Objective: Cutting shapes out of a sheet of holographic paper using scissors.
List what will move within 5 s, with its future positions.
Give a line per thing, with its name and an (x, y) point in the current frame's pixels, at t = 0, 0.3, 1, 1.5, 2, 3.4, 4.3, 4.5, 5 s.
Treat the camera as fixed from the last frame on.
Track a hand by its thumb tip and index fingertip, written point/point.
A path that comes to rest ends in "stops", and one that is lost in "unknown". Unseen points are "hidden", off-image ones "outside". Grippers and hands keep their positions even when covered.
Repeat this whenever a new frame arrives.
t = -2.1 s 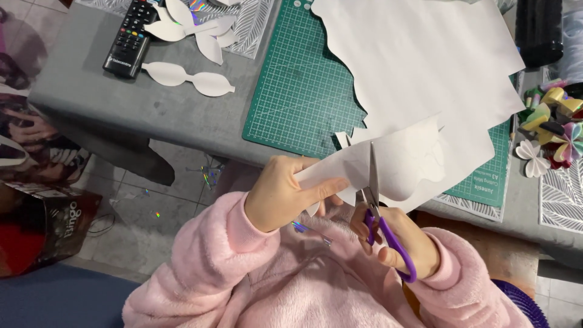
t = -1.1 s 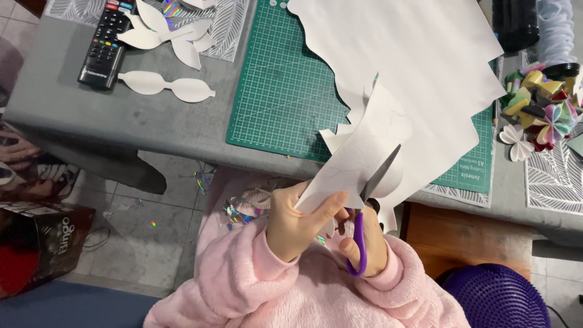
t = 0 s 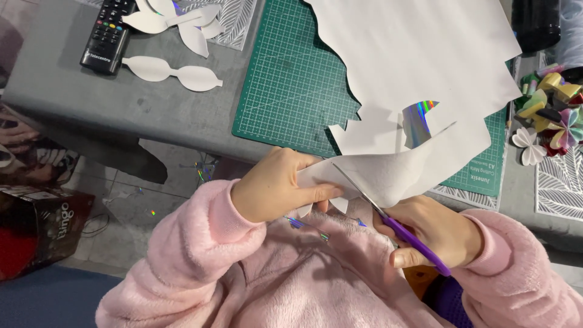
purple-handled scissors: (385, 217) (385, 218) (388, 217) (384, 214) (381, 213) (354, 224) stops
white-backed holographic paper piece: (369, 178) (370, 177) (370, 179) (372, 178) (375, 178) (373, 188) (378, 188) stops
left hand: (338, 195)/(332, 194) (339, 196)/(332, 196) (336, 190)/(334, 193) (338, 188)/(334, 193) (341, 191)/(332, 199) (344, 206)/(341, 208) (348, 209)/(344, 217) stops
right hand: (398, 266)/(408, 240) (399, 266)/(412, 240) (395, 263)/(415, 239) (393, 261)/(410, 234) (391, 260)/(407, 235) (351, 262)/(340, 250) (342, 262)/(336, 249) (344, 260)/(336, 242) (344, 258)/(341, 245)

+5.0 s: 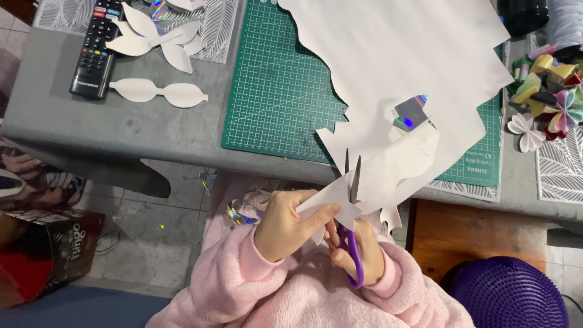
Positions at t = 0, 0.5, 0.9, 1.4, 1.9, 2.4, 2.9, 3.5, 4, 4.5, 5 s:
purple-handled scissors: (350, 222) (352, 221) (351, 220) (356, 215) (353, 211) (342, 219) (358, 211) (364, 203) (373, 203) stops
white-backed holographic paper piece: (368, 182) (368, 182) (369, 182) (365, 187) (361, 186) (356, 177) (324, 180) (314, 175) (313, 178) (318, 182) (319, 182)
left hand: (337, 210)/(338, 214) (337, 211)/(335, 224) (337, 211)/(337, 223) (333, 208)/(335, 209) (337, 207)/(337, 201) (321, 187)/(324, 183) (311, 184)/(307, 179) (306, 181)/(300, 177) (308, 183)/(301, 182) (315, 189)/(309, 186) (316, 190)/(313, 187)
right hand: (338, 257)/(336, 242) (337, 255)/(331, 239) (335, 254)/(328, 237) (333, 251)/(332, 237) (337, 246)/(335, 239) (339, 260)/(335, 245) (375, 262)/(371, 240) (384, 252)/(386, 227) (392, 256)/(404, 223) stops

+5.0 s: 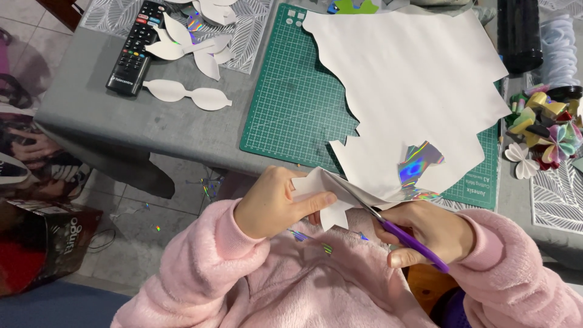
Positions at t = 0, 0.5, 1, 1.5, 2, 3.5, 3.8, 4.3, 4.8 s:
purple-handled scissors: (381, 219) (376, 217) (360, 215) (359, 216) (358, 206) (367, 164) (380, 153) (395, 142) (392, 150)
white-backed holographic paper piece: (333, 193) (335, 192) (341, 193) (343, 193) (346, 187) (321, 175) (337, 150) (344, 131) (343, 132)
left hand: (331, 199)/(327, 198) (336, 194)/(326, 192) (336, 195)/(325, 195) (339, 192)/(335, 190) (340, 188)/(334, 190) (322, 191)/(317, 172) (323, 159)/(320, 135) (334, 158)/(334, 154) (336, 158)/(336, 152)
right hand: (396, 266)/(408, 243) (386, 267)/(395, 244) (366, 260)/(350, 242) (353, 255)/(347, 243) (350, 244)/(346, 235) (340, 185)/(343, 183) (347, 170)/(349, 176) (360, 155)/(358, 158) (355, 162)/(356, 163)

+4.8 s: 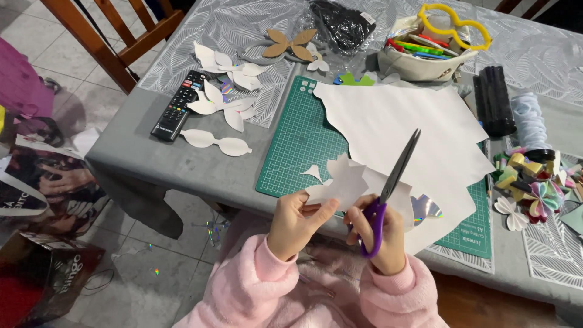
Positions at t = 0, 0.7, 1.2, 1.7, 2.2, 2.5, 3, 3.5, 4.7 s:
purple-handled scissors: (382, 200) (350, 249) (349, 243) (350, 243) (354, 245) (354, 244) (356, 244) (353, 243) (359, 241)
white-backed holographic paper piece: (341, 183) (338, 186) (344, 188) (346, 189) (349, 192) (350, 194) (350, 195) (352, 202) (356, 208)
left hand: (335, 204)/(335, 200) (335, 206)/(334, 202) (340, 210)/(338, 207) (342, 211)/(339, 208) (342, 215)/(340, 209) (342, 217)/(341, 213) (341, 217)/(338, 210) (338, 220)/(340, 219) (340, 222)/(333, 235)
right hand: (351, 210)/(353, 211) (338, 281)/(339, 265) (335, 275)/(339, 256) (336, 274)/(341, 256) (339, 279)/(345, 261) (343, 280)/(345, 260) (341, 281)/(351, 264) (343, 277)/(337, 244) (353, 281)/(367, 265)

